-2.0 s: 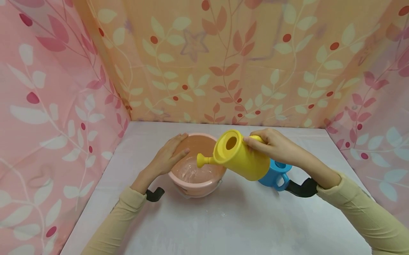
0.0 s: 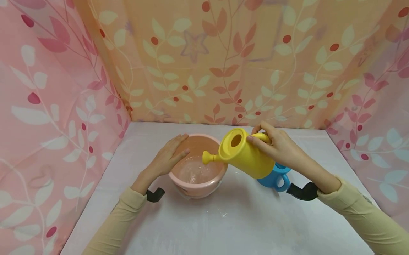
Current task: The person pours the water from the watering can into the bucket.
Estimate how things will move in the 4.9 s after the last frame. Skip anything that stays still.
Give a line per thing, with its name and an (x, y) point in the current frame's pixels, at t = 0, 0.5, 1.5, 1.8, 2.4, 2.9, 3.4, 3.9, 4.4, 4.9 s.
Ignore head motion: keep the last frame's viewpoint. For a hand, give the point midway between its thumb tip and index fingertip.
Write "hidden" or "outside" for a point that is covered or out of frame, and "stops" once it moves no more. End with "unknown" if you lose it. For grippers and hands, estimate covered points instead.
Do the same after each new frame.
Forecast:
right hand: (252, 139) (249, 138) (244, 138) stops

